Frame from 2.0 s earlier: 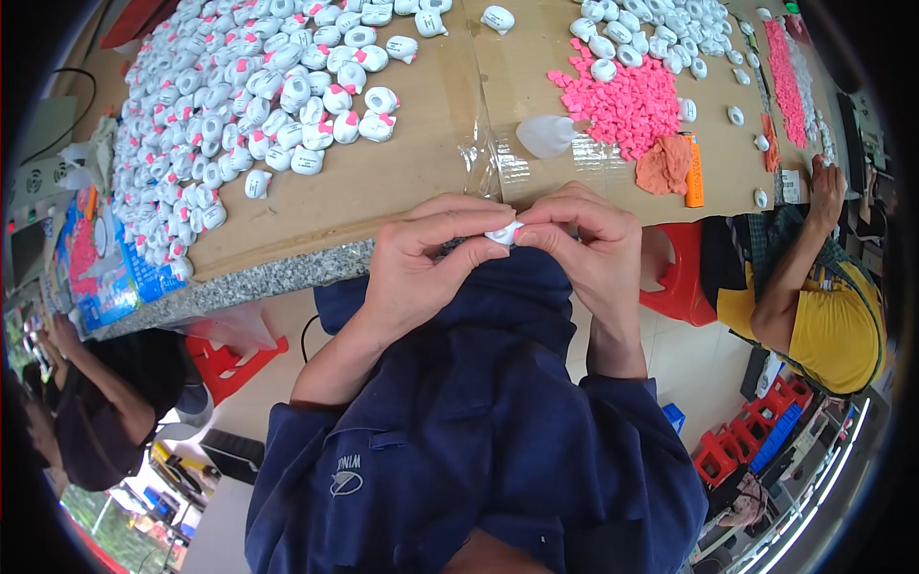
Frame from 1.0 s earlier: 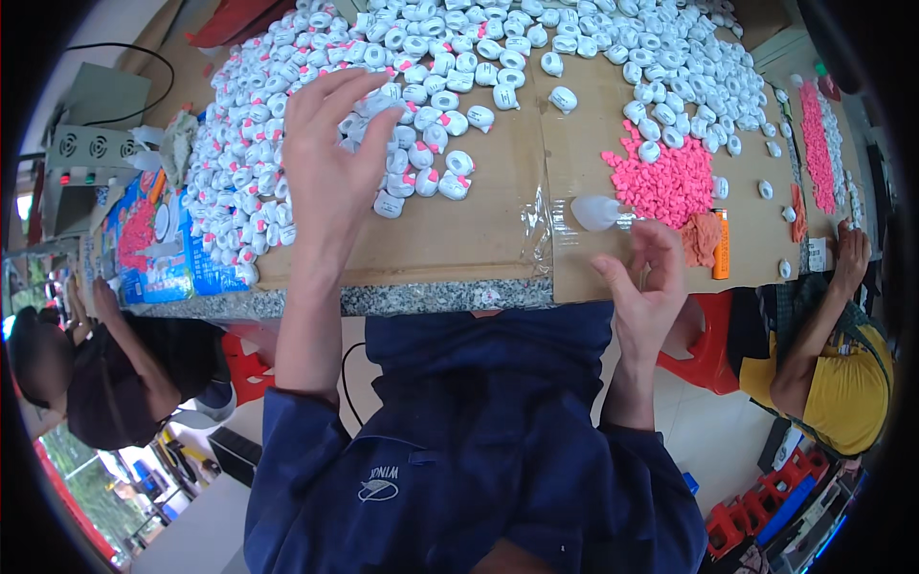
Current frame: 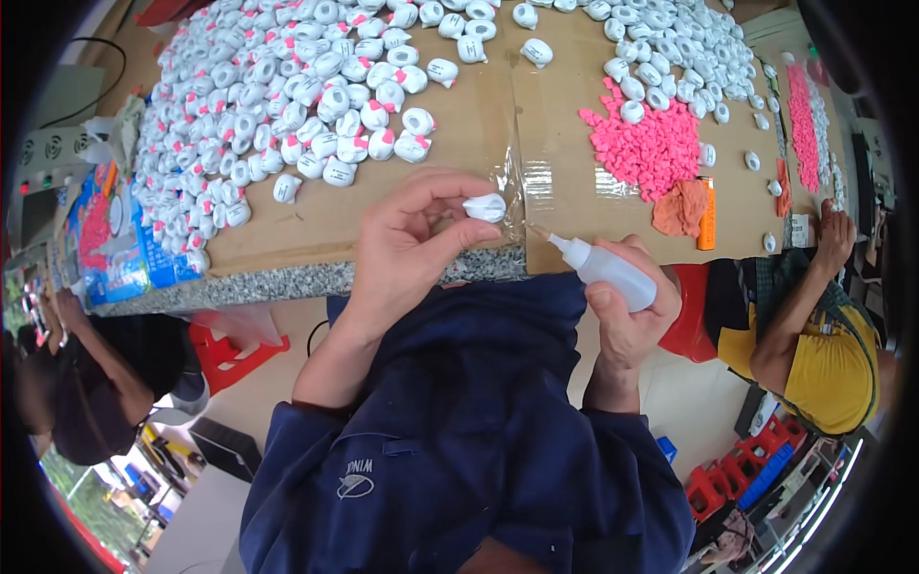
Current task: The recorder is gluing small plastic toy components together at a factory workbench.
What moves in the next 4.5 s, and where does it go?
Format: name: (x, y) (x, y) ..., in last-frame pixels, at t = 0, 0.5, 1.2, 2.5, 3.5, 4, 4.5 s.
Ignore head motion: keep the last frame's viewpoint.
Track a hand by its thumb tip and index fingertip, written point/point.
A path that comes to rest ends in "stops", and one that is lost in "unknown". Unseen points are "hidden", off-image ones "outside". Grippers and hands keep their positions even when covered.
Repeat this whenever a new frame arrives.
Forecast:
translucent glue bottle: (609, 273) (590, 263) (620, 240) (563, 187) stops
white plastic toy shell: (485, 208) (485, 209) (481, 211) (521, 241) (537, 266) (534, 261) (520, 262)
left hand: (482, 226)/(484, 186) (484, 231)/(485, 186) (484, 234)/(483, 190) (514, 261)/(514, 217) (531, 281)/(536, 252) (520, 268)/(535, 248) (512, 270)/(525, 250)
right hand: (576, 287)/(600, 243) (574, 271)/(583, 233) (597, 251)/(618, 213) (590, 242)/(592, 229) (561, 271)/(573, 244) (549, 266)/(559, 257) (541, 267)/(548, 256)

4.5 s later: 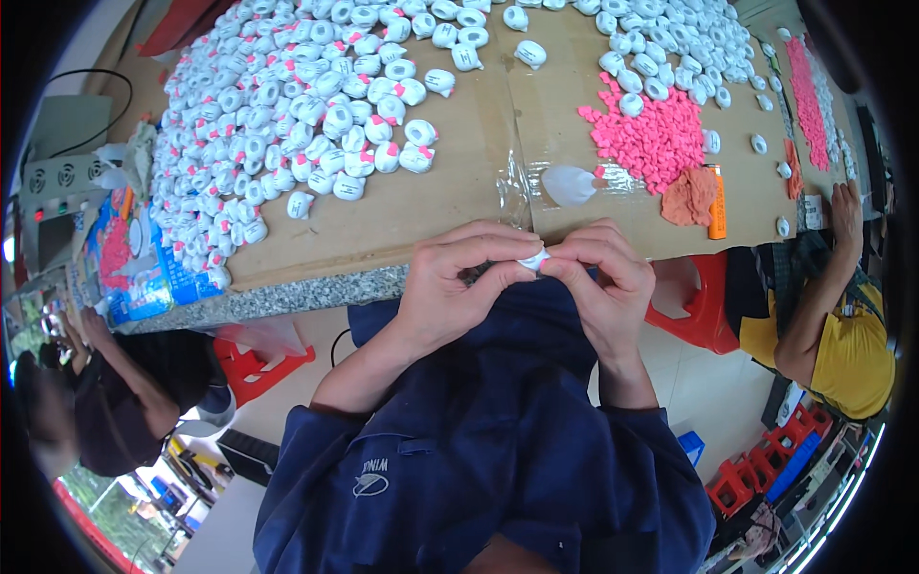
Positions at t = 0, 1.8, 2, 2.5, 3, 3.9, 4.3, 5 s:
translucent glue bottle: (569, 184) (585, 260) (592, 255) (620, 219) (569, 179) stops
white plastic toy shell: (465, 57) (482, 215) (478, 212) (481, 216) (494, 231) (531, 248) (537, 256) (530, 252)
left hand: (523, 268)/(534, 247) (474, 226)/(485, 191) (472, 222)/(480, 187) (473, 229)/(481, 194) (488, 243)/(496, 207) (531, 265)/(529, 231) (525, 271)/(534, 242) (522, 263)/(532, 237)
right hand: (552, 264)/(558, 252) (573, 268)/(582, 231) (574, 264)/(586, 229) (600, 232)/(626, 187) (624, 197)/(636, 175) (560, 252)/(561, 240) (556, 260)/(561, 244) (545, 259)/(555, 244)

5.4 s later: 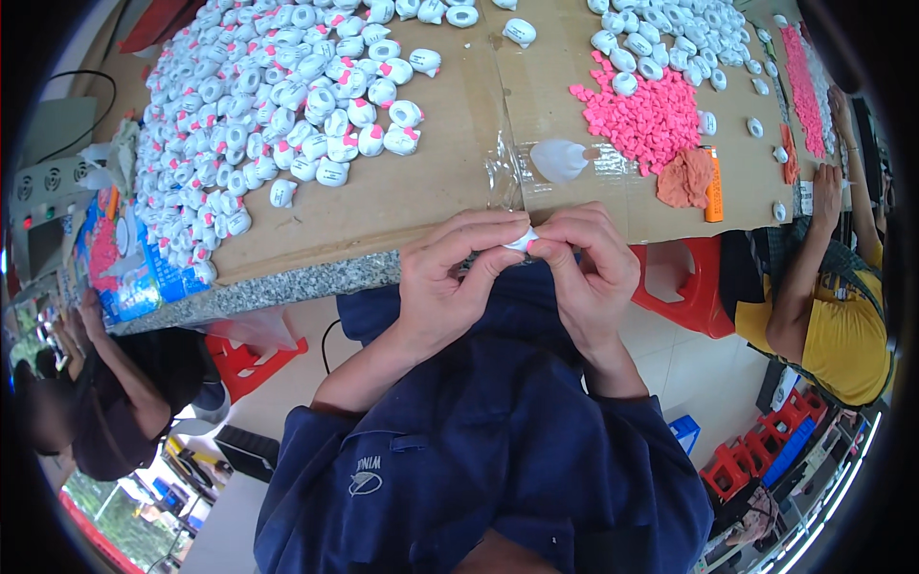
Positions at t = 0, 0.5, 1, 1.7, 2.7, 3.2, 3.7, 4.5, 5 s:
translucent glue bottle: (560, 159) (560, 159) (610, 190) (601, 234) (620, 214) (570, 171) (593, 244) (590, 240) (567, 155)
white plastic toy shell: (520, 241) (358, 71) hidden hidden hidden hidden hidden hidden hidden
white plastic toy shell: (520, 32) (520, 32) (533, 83) (481, 183) (479, 181) (479, 183) (477, 177) (472, 179) (482, 205)
left hand: (514, 253)/(520, 228) (381, 83)/(369, 48) (528, 83)/(545, 60) (477, 192)/(486, 154) (477, 197)/(485, 156) (475, 201)/(484, 159) (472, 196)/(475, 154) (473, 197)/(473, 157) (477, 224)/(478, 182)
right hand: (536, 240)/(547, 233) (568, 213)/(597, 179) (585, 203)/(609, 162) (574, 245)/(591, 205) (594, 225)/(611, 186) (561, 188)/(577, 155) (560, 252)/(581, 211) (563, 249)/(582, 207) (554, 176)/(579, 129)

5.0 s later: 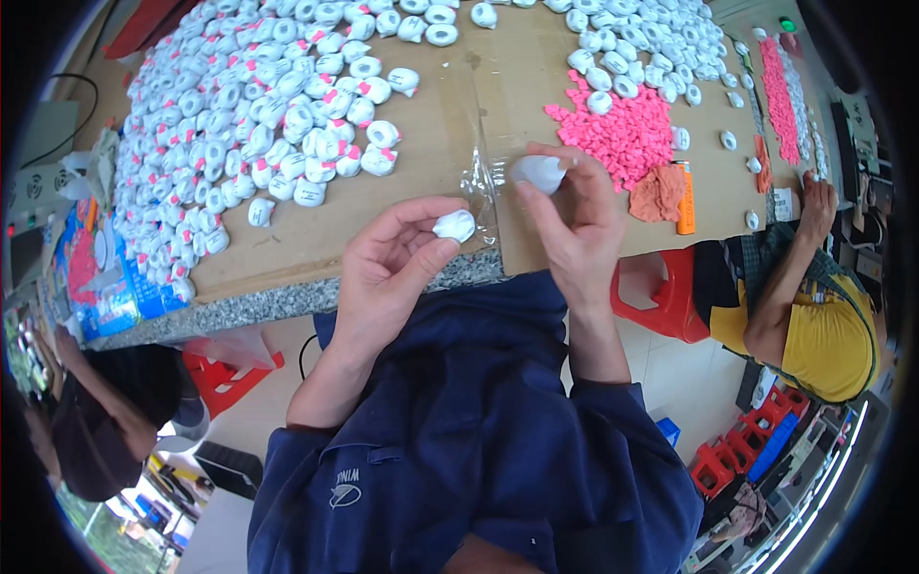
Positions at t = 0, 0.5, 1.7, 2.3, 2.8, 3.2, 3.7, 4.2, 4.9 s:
translucent glue bottle: (538, 174) (531, 177) (531, 177) (531, 177) (531, 177) (600, 224) (570, 257) (571, 251) (568, 212)
white plastic toy shell: (455, 225) hidden (506, 262) (495, 264) hidden hidden hidden hidden hidden
white plastic toy shell: (441, 34) (441, 34) (441, 34) (441, 34) (436, 33) (464, 96) (455, 203) (452, 199) (445, 214)
small pink plastic piece: hidden (561, 157) (519, 260) (509, 265) hidden hidden hidden hidden hidden
right hand: (526, 195)/(551, 148) (588, 166)/(583, 142) (528, 263)/(534, 243) (519, 262)/(526, 248) (517, 203)/(543, 175) (572, 237)/(605, 190) (542, 267)/(558, 225) (548, 259)/(557, 219) (548, 223)/(574, 180)

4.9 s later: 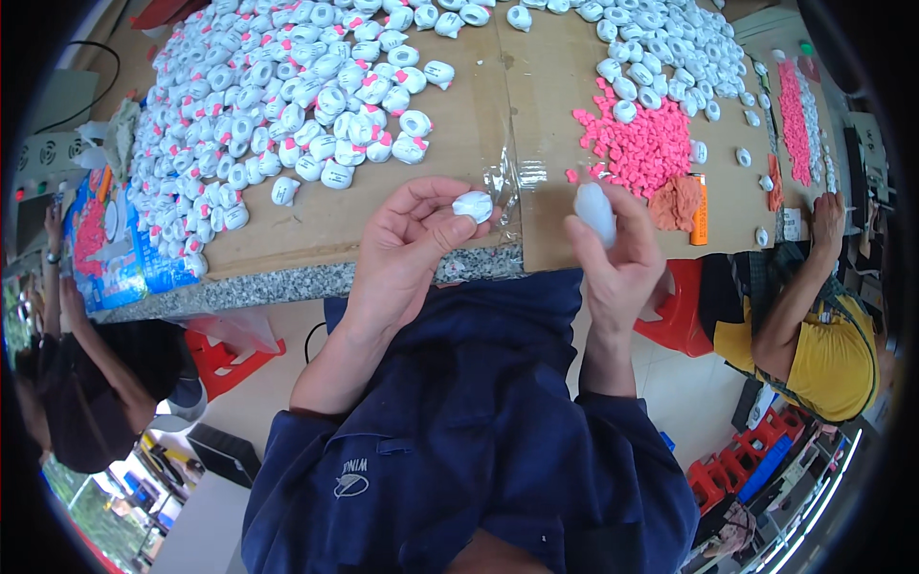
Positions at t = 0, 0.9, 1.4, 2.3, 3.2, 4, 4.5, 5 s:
translucent glue bottle: (595, 214) (557, 191) (557, 191) (557, 191) (609, 207) (608, 213) (613, 215) (624, 242)
white plastic toy shell: (472, 207) (511, 238) (520, 252) (515, 263) (433, 13) hidden hidden hidden
white plastic toy shell: (518, 17) (518, 17) (518, 17) (518, 17) (518, 17) (518, 17) (521, 19) (497, 173)
small pink plastic piece: hidden (566, 241) (553, 251) (529, 267) hidden hidden hidden hidden
left hand: (466, 220)/(470, 186) (506, 254)/(503, 218) (518, 274)/(514, 236) (509, 278)/(517, 255) (433, 22)/outside (437, 35)/(432, 17) (502, 26)/(522, 4) (477, 167)/(499, 147)
right hand: (572, 224)/(600, 183) (581, 245)/(581, 235) (551, 258)/(551, 244) (536, 265)/(544, 255) (578, 214)/(606, 187) (578, 219)/(608, 191) (586, 221)/(614, 191) (601, 253)/(625, 204)

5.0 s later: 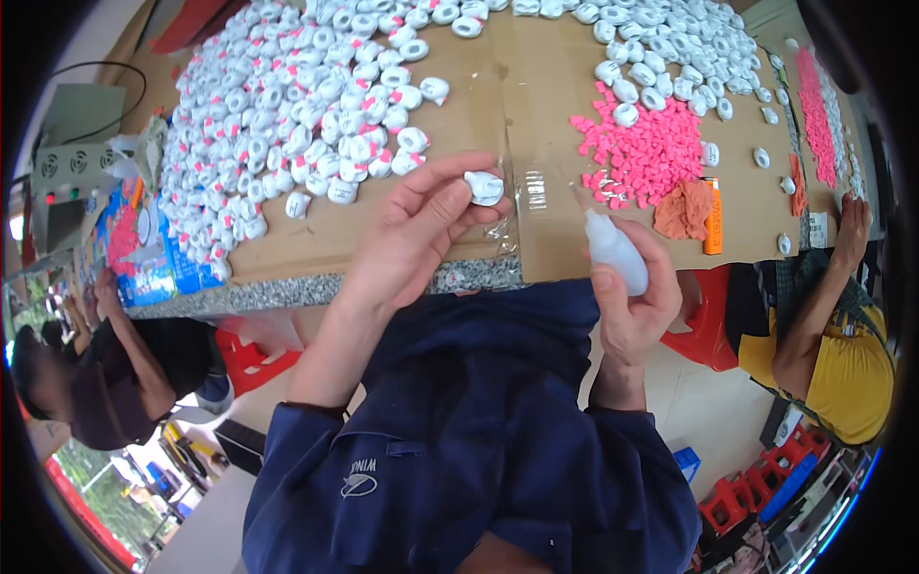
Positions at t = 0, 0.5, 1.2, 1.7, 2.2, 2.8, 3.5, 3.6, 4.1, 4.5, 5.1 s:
translucent glue bottle: (615, 253) (583, 261) (589, 260) (585, 260) (588, 260) (612, 231) (552, 192) stops
white plastic toy shell: (484, 188) (480, 206) (478, 203) (480, 203) (480, 203) (474, 227) (493, 253) (500, 248) (516, 252) (526, 258) (523, 269)
small pink plastic piece: hidden hidden hidden hidden hidden hidden (593, 196) (597, 196) (536, 247) (538, 256) (535, 272)
left hand: (464, 183)/(490, 161) (468, 210)/(487, 178) (467, 208)/(485, 179) (469, 211)/(484, 179) (468, 212)/(484, 181) (461, 238)/(476, 204) (479, 262)/(492, 228) (488, 260)/(497, 226) (516, 270)/(510, 233) (521, 279)/(523, 243) (515, 282)/(522, 258)
right hand: (595, 264)/(622, 213) (573, 266)/(583, 228) (575, 265)/(585, 234) (574, 261)/(583, 229) (573, 265)/(584, 235) (586, 239)/(614, 199) (614, 208)/(618, 200) (609, 208)/(613, 201) (558, 249)/(562, 247) (548, 258)/(562, 250) (535, 267)/(548, 257)

